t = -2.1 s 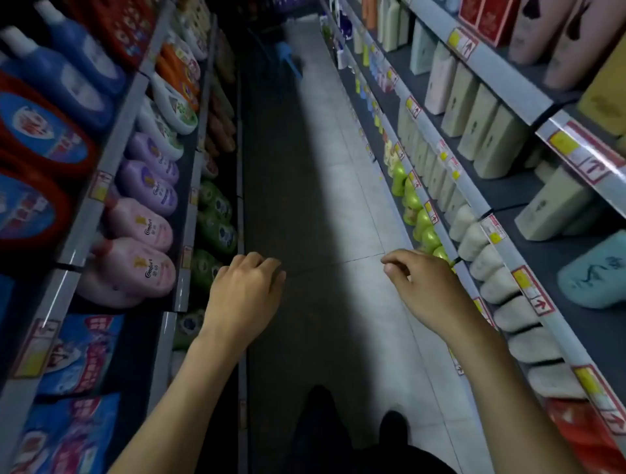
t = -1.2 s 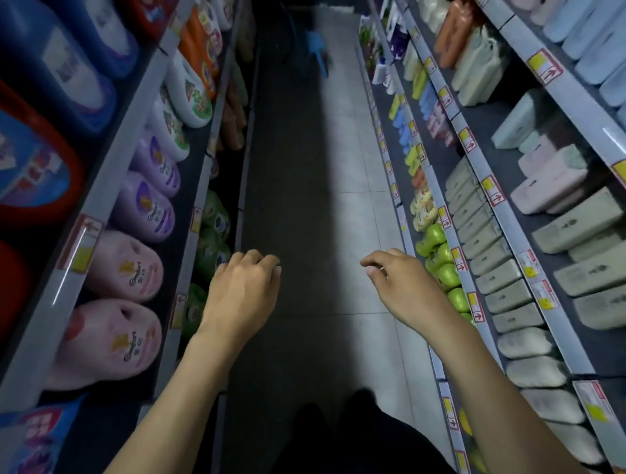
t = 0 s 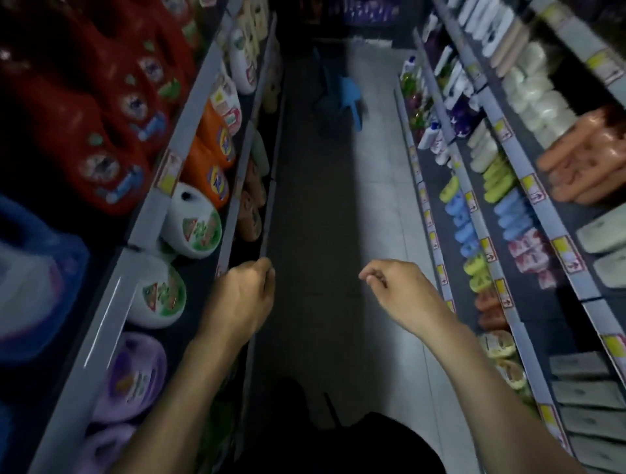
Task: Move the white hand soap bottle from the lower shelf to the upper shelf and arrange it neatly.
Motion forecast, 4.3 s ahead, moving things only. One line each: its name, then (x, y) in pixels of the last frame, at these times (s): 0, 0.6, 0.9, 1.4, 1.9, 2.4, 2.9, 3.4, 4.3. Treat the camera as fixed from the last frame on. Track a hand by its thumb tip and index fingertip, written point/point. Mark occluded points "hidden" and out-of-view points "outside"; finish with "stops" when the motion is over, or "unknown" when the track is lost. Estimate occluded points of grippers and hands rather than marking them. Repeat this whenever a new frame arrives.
left hand: (272, 271)/(270, 283) (349, 107)/(349, 114) (342, 67)/(343, 73) (324, 7)/(322, 14) outside outside outside outside (411, 9)/(411, 10)
right hand: (372, 276)/(361, 277) (423, 134)/(408, 129) (416, 85)/(397, 74) (376, 13)/(368, 14) outside outside outside outside (417, 15)/(417, 21)

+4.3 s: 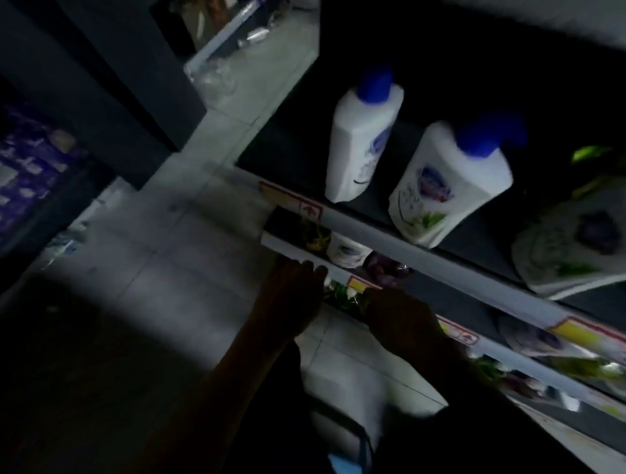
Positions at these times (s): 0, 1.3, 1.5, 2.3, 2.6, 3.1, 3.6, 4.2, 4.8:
white Safeguard soap bottle, pink label: (360, 142) hidden hidden (337, 144) (303, 122) (269, 111) (270, 109) (264, 112) (253, 153)
left hand: (314, 288)/(310, 286) (328, 285)/(320, 295) (332, 276)/(323, 278) (300, 161)/(311, 139) (282, 157)/(292, 134) (248, 144)/(265, 140) (243, 133)/(260, 142) (238, 138)/(256, 153) (335, 193)/(352, 158)
right hand: (369, 302)/(369, 299) (342, 298)/(341, 291) (353, 292)/(353, 280) (310, 172)/(367, 100) (276, 162)/(316, 75) (275, 156)/(288, 133) (272, 158)/(289, 140) (266, 164)/(288, 136) (406, 219)/(497, 190)

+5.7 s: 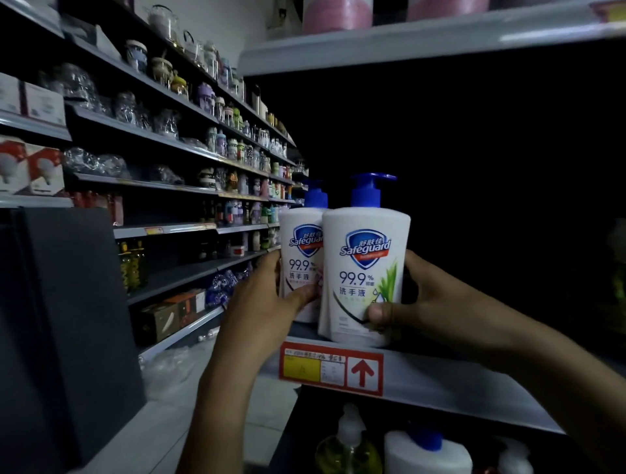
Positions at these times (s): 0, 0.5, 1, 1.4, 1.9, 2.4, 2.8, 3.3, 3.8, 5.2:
white Safeguard soap bottle, pink label: (302, 259) hidden hidden hidden (344, 262) stops
white Safeguard soap bottle, green label: (363, 273) (324, 268) (310, 268) (307, 268) stops
white Safeguard soap bottle, green label: outside outside outside outside outside outside (493, 270) (409, 273) (382, 268) (361, 237)
white Safeguard soap bottle, pink label: (427, 455) (427, 455) (427, 455) (427, 455) (427, 455) (427, 455) (427, 455) (427, 455) (427, 455) outside
left hand: (317, 281)/(298, 248) (306, 255)/(316, 250) (281, 264)/(305, 276) (282, 271)/(312, 296) (543, 298)/(549, 290) outside (489, 274)/(484, 219) (355, 303)/(283, 231) (350, 303)/(276, 239) outside/(403, 468)
right hand: (362, 314)/(360, 258) (313, 306)/(319, 253) (290, 314)/(313, 261) (287, 318)/(325, 250) outside outside (520, 306)/(541, 260) (423, 298)/(435, 267) (395, 292)/(409, 261) outside/(460, 473)

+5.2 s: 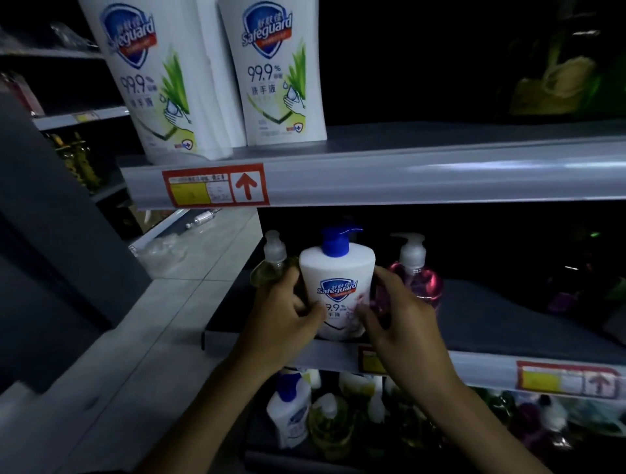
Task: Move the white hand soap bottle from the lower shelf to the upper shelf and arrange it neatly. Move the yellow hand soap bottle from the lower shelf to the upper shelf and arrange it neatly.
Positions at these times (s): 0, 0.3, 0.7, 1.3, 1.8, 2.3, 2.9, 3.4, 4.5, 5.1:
white Safeguard soap bottle, green label: (158, 73) (158, 73) (158, 73) (158, 73) (158, 73) (165, 80) (175, 80) (188, 127) stops
white Safeguard soap bottle, pink label: (337, 288) (335, 295) (368, 302) outside (292, 54) (272, 64) (274, 63) (281, 124) stops
yellow hand soap pump bottle: (272, 274) (272, 274) (272, 274) (272, 274) (272, 274) (272, 274) (272, 274) (272, 274) (258, 275) (248, 261)
left hand: (324, 302)/(318, 269) (319, 325)/(315, 322) (329, 311)/(337, 286) (259, 67)/outside (217, 96)/(186, 48) (176, 128)/(126, 88) (188, 138)/(131, 97) (222, 273)/(232, 257) (248, 288)/(247, 267) (290, 270)/(300, 248)
right hand: (358, 306)/(361, 264) (359, 323)/(358, 291) (371, 325)/(366, 291) (320, 70)/(331, 42) (297, 98)/(303, 80) (263, 140)/(259, 81) (243, 133)/(305, 84) (317, 329)/(307, 305) (258, 296)/(282, 270) (345, 318)/(344, 305)

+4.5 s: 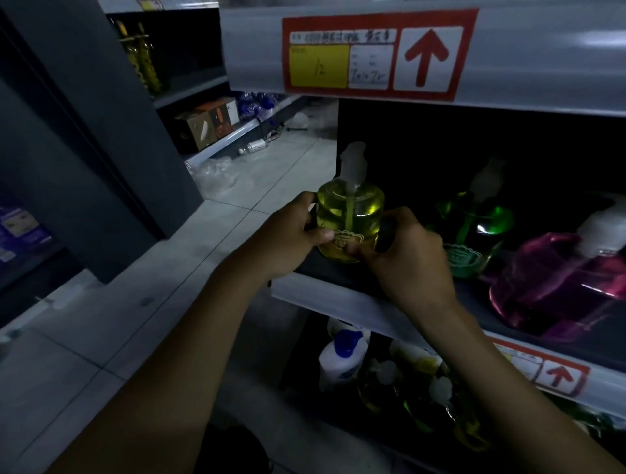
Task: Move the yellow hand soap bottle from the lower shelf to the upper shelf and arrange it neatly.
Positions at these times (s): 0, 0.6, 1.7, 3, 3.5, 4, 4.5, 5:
yellow hand soap pump bottle: (349, 217) (348, 196) (352, 213) (352, 179) (361, 196) (361, 192) (419, 236) outside
green hand soap pump bottle: (469, 235) (469, 235) (433, 254) (342, 237) (325, 232) (326, 231) (314, 228) (314, 228)
left hand: (332, 230)/(333, 204) (401, 218)/(420, 191) (358, 218)/(338, 193) (302, 217)/(317, 218) (331, 213)/(328, 180) (348, 235)/(330, 188) (411, 259)/(412, 195) outside
right hand: (345, 243)/(378, 216) (458, 294)/(454, 277) (406, 281)/(456, 212) (359, 247)/(366, 214) (371, 182)/(378, 207) (354, 181)/(352, 192) (426, 204)/(441, 187) outside

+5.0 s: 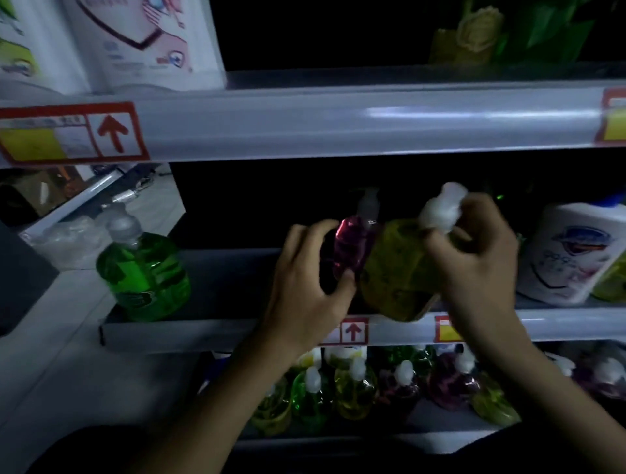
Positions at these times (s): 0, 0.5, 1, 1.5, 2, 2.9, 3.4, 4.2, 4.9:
yellow hand soap pump bottle: (405, 266) (430, 260) (434, 254) stops
green hand soap pump bottle: (145, 275) (145, 275) (145, 275) (145, 275) (142, 276) (127, 271) stops
pink hand soap pump bottle: (354, 246) (363, 248) (354, 254) (343, 267) (282, 254) (335, 265) stops
green hand soap pump bottle: (312, 401) (312, 401) (312, 401) (312, 401) (312, 401) (312, 401) (312, 399) (304, 434) (200, 263)
left hand: (361, 268)/(344, 222) (385, 265)/(352, 227) (363, 282)/(351, 223) (321, 282)/(327, 228) (154, 266)/(94, 217) (190, 262)/(189, 241) (296, 406)/(301, 390) outside/(314, 398) (223, 313)/(204, 256)
right hand: (421, 227)/(429, 219) (439, 223)/(451, 220) (363, 273)/(371, 208) (329, 305)/(352, 220) (264, 281)/(290, 215) (386, 291)/(380, 255) (332, 402)/(333, 387) (274, 373)/(290, 370) (181, 277)/(213, 213)

